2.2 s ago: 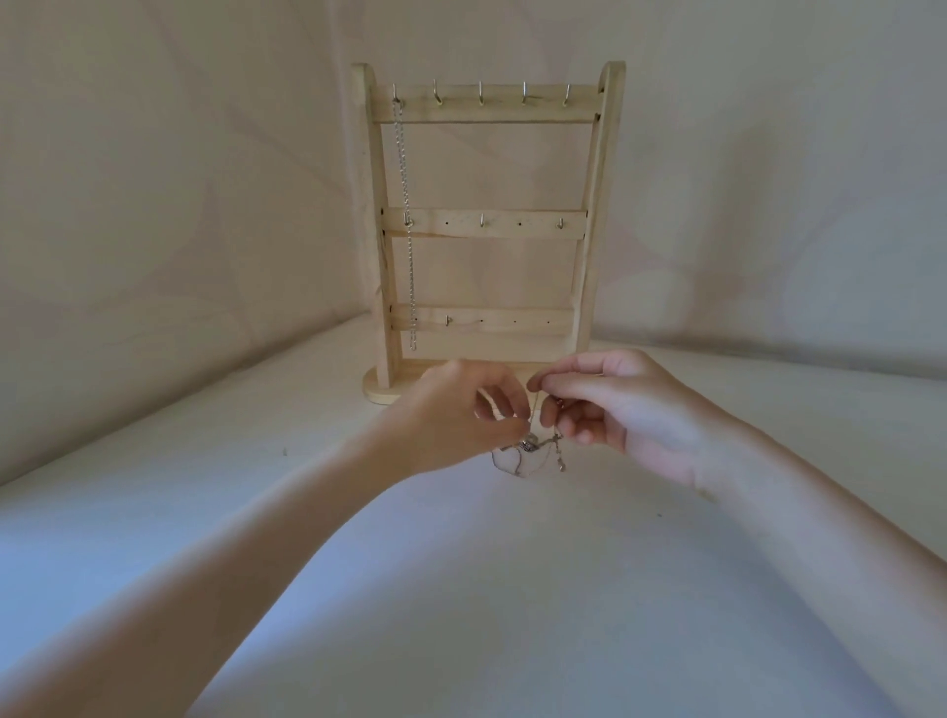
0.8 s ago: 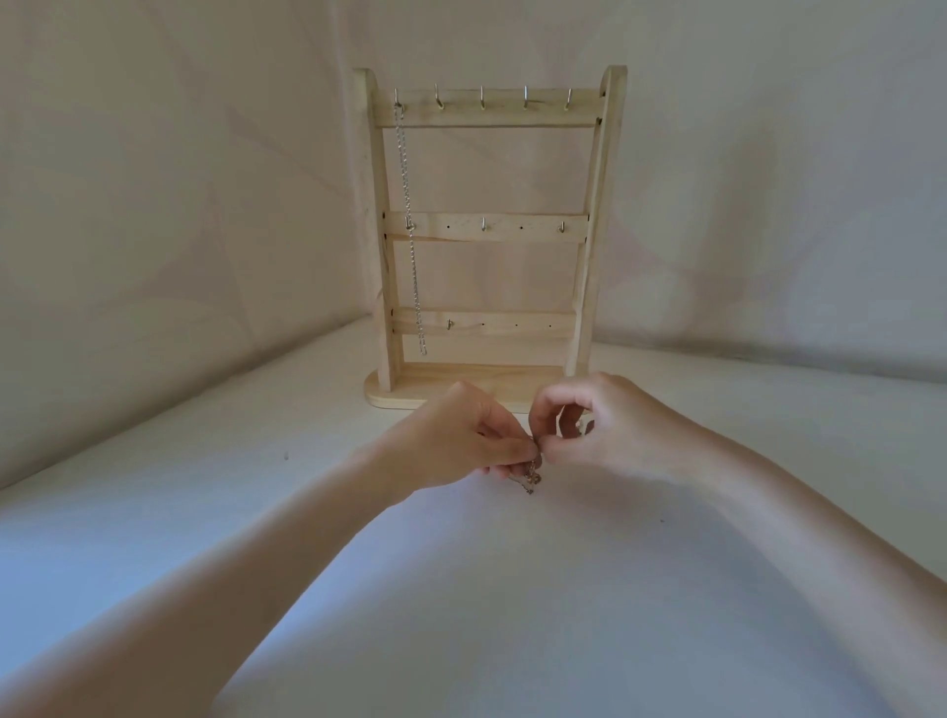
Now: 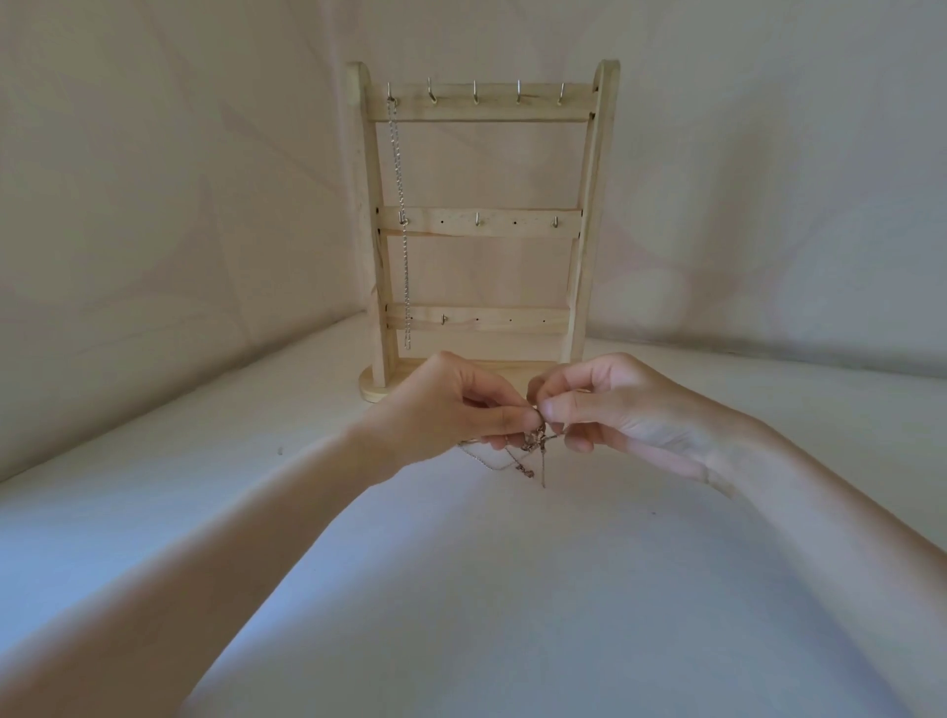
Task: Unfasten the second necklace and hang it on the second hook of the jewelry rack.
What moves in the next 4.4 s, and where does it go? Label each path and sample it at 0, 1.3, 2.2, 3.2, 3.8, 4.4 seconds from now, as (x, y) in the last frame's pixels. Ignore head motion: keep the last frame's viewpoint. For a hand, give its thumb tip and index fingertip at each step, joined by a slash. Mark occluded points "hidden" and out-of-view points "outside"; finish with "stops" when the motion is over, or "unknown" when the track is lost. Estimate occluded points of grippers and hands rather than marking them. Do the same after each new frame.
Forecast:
thin rose-gold necklace: (531, 444) (535, 466) (512, 436) (520, 447) (518, 445) (527, 429)
left hand: (542, 421)/(542, 431) (544, 438)/(531, 436) (509, 376)/(493, 389) (520, 394)/(532, 372) (520, 388)/(515, 361) (509, 383)/(523, 408)
right hand: (536, 423)/(549, 433) (531, 432)/(555, 442) (504, 387)/(509, 399) (520, 392)/(537, 394) (511, 389)/(527, 396) (526, 389)/(544, 400)

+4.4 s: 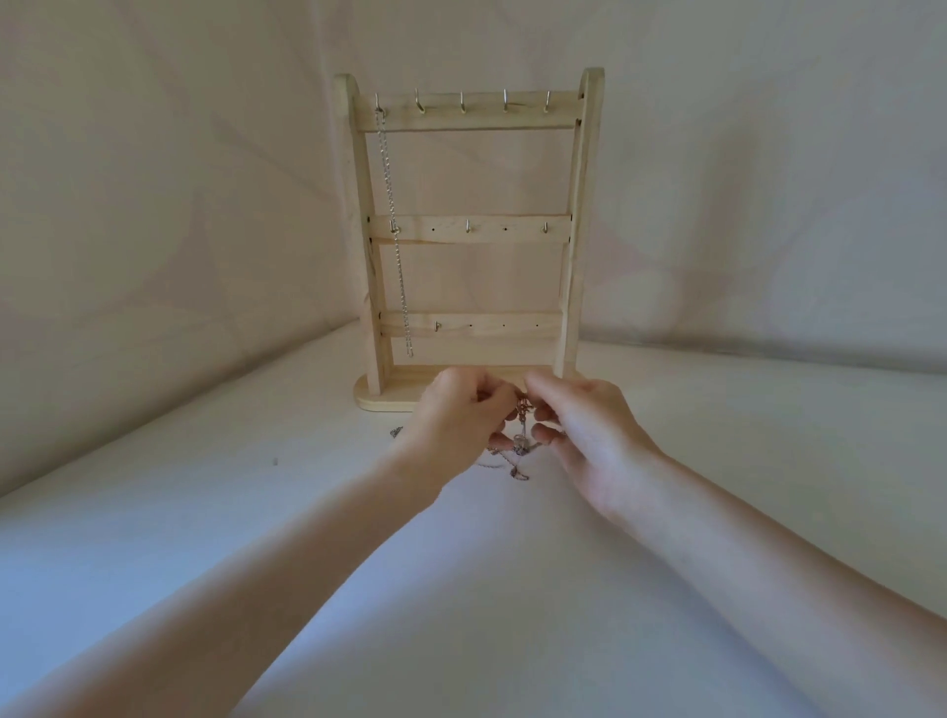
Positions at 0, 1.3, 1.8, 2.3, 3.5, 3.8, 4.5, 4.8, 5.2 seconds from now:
thin rose-gold necklace: (521, 434) (515, 444) (519, 444) (519, 431) (533, 403) (507, 394) (481, 386) (485, 390) (484, 408)
left hand: (502, 388)/(516, 413) (512, 405)/(515, 420) (521, 409)/(523, 424) (514, 410)/(515, 420) (508, 372)/(515, 380) (484, 327)/(494, 332) (438, 308)/(438, 303) (436, 310)/(443, 306) (494, 366)/(523, 358)
right hand: (519, 394)/(536, 404) (517, 425)/(530, 406) (528, 430)/(534, 404) (522, 424)/(535, 391) (548, 399)/(537, 384) (519, 418)/(507, 429) (533, 429)/(531, 435) (553, 468)/(548, 461) (515, 382)/(496, 363)

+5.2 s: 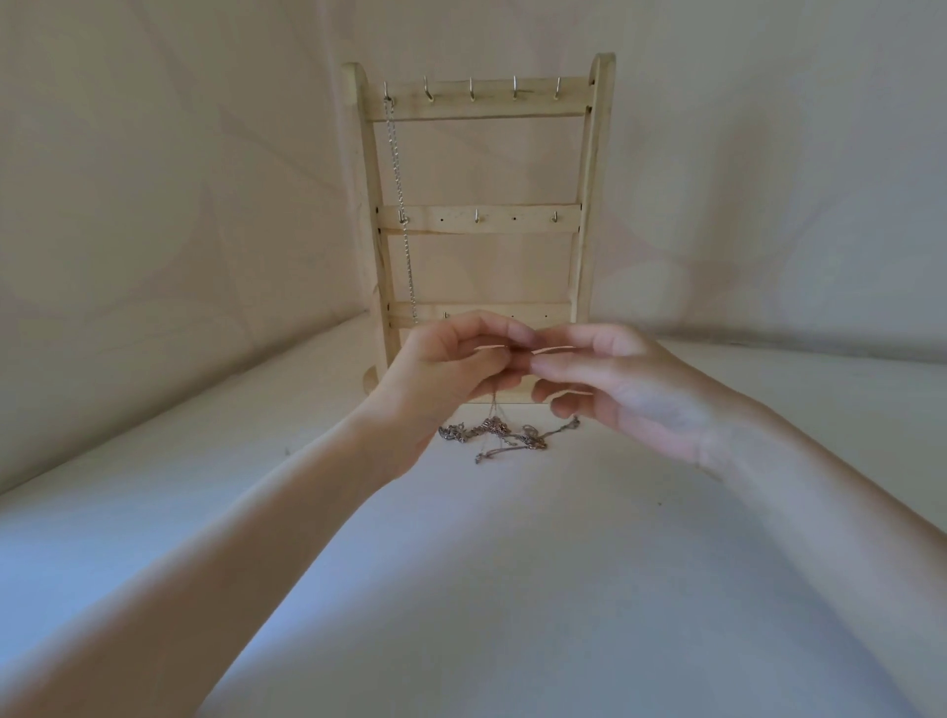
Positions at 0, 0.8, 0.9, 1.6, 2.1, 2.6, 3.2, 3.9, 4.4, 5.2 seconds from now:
thin rose-gold necklace: (494, 397) (503, 359) (496, 375) (536, 400) (531, 399) (511, 405) (522, 454) (480, 334) (469, 258) (416, 118)
left hand: (504, 355)/(533, 348) (508, 337)/(532, 337) (517, 340)/(535, 342) (530, 354)/(532, 343) (524, 349)/(522, 358) (518, 346)/(507, 361) (507, 396)/(504, 400) (494, 227)/(495, 239) (435, 112)/(439, 116) (395, 101)/(386, 101)
right hand: (525, 371)/(506, 352) (576, 271)/(560, 266) (578, 276)/(562, 277) (529, 328)/(524, 329) (526, 340)/(517, 339) (530, 348)/(525, 344) (540, 396)/(527, 382) (475, 271)/(470, 259) (442, 154)/(435, 166) (418, 108)/(424, 106)

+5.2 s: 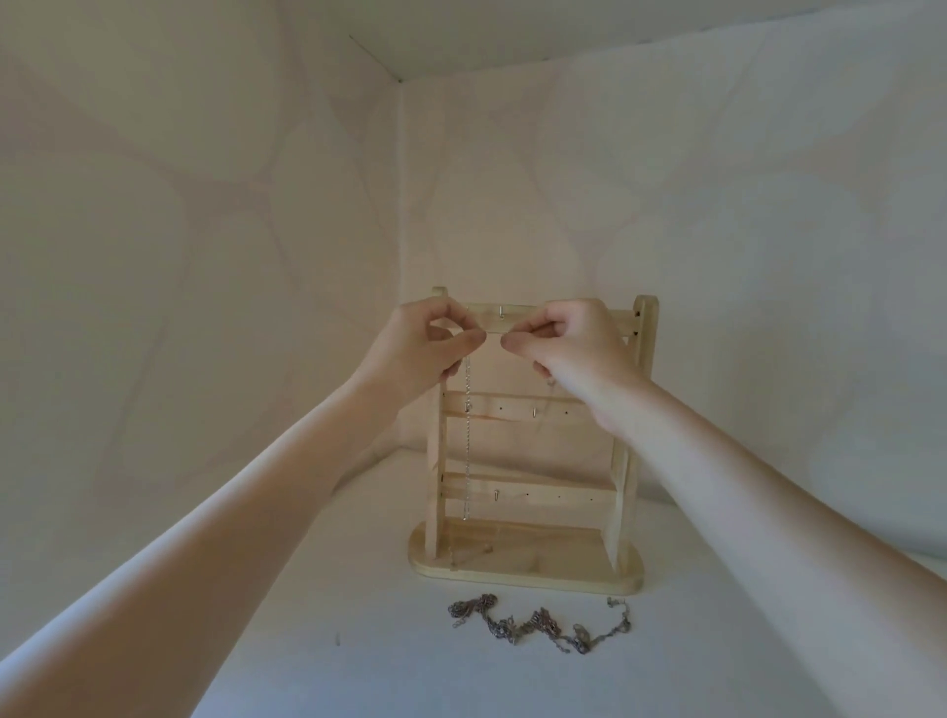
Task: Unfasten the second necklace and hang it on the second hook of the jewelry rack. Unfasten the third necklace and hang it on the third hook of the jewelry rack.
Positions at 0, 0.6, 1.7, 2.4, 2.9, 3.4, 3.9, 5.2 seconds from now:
thin rose-gold necklace: (496, 343) (517, 343) (501, 438) (499, 436) (500, 428) stops
silver pendant necklace: (580, 640) (580, 640) (580, 640) (580, 640) (580, 640) (596, 628) (599, 585) (580, 598)
left hand: (480, 333)/(476, 338) (476, 324)/(477, 332) (472, 535)/(484, 544) (472, 536)/(481, 549) (493, 575)/(500, 576) (518, 601)/(536, 602) (592, 624)/(605, 627) (534, 545)/(554, 525)
right hand: (500, 341)/(506, 342) (510, 284)/(507, 289) (489, 538)/(495, 556) (480, 547)/(483, 569) (527, 551)/(517, 554) (599, 602)/(588, 607) (615, 531)/(603, 534) (585, 624)/(577, 620)

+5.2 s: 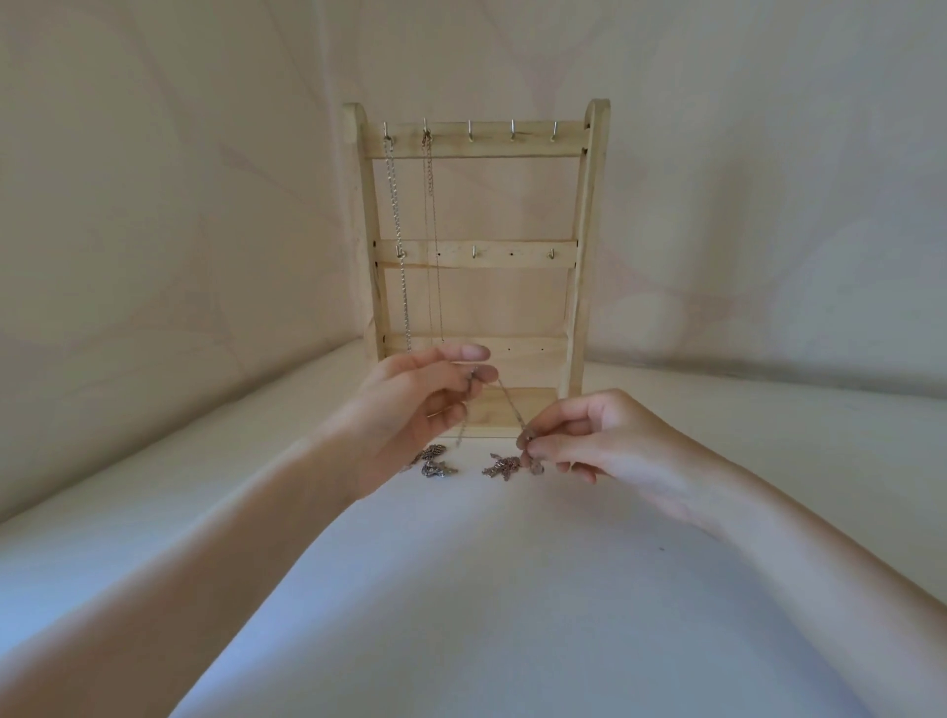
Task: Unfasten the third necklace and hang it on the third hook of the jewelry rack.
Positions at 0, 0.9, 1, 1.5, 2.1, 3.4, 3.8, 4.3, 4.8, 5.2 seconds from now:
silver pendant necklace: (518, 426) (527, 460) (527, 460) (527, 474) (512, 457) (513, 464) (513, 470) (515, 461) (522, 452) (526, 441)
left hand: (471, 383)/(489, 358) (522, 430)/(518, 436) (517, 432)/(517, 437) (516, 449)/(515, 446) (504, 425)/(510, 430) (509, 424)/(512, 441) (512, 437)/(511, 450) (513, 423)/(516, 441) (524, 419)/(520, 429) (517, 411)/(521, 424)
right hand: (524, 453)/(516, 450) (521, 441)/(517, 449) (518, 441)/(517, 450) (515, 453)/(517, 464) (511, 431)/(504, 413) (505, 442)/(503, 392) (500, 453)/(495, 402) (506, 427)/(509, 376) (512, 423)/(525, 370) (529, 403)/(553, 361)

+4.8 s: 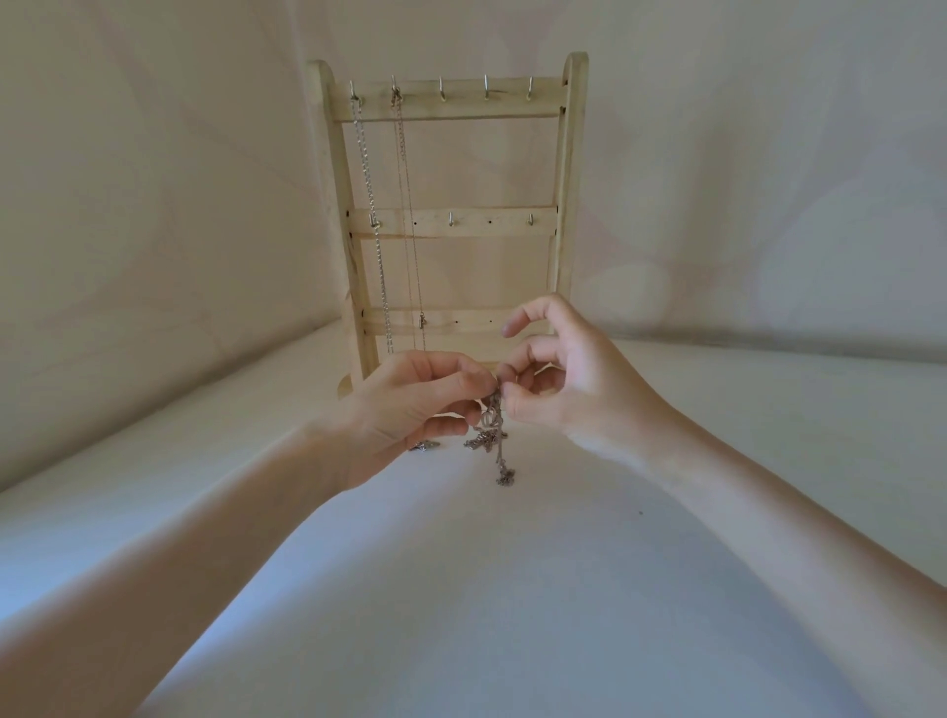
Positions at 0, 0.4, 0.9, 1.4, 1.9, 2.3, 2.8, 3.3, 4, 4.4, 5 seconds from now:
silver pendant necklace: (496, 419) (501, 408) (517, 423) (502, 408) (493, 428) (503, 413) (512, 415) (505, 397) (505, 428) (513, 430) (502, 430)
left hand: (501, 388)/(497, 398) (495, 380)/(498, 393) (504, 402)/(491, 389) (488, 388)/(487, 380) (494, 403)/(494, 416) (498, 383)/(500, 397) (497, 404)/(500, 402) (500, 389)/(498, 393) (501, 389)/(503, 396) (514, 420)/(503, 394) (506, 421)/(495, 400)
right hand: (490, 392)/(501, 337) (506, 371)/(530, 328) (518, 382)/(524, 343) (495, 392)/(508, 404) (500, 430)/(500, 444) (509, 413)/(512, 425) (525, 402)/(535, 414) (532, 350)/(543, 363) (494, 424)/(495, 426) (501, 421)/(506, 421) (500, 439)/(502, 410)

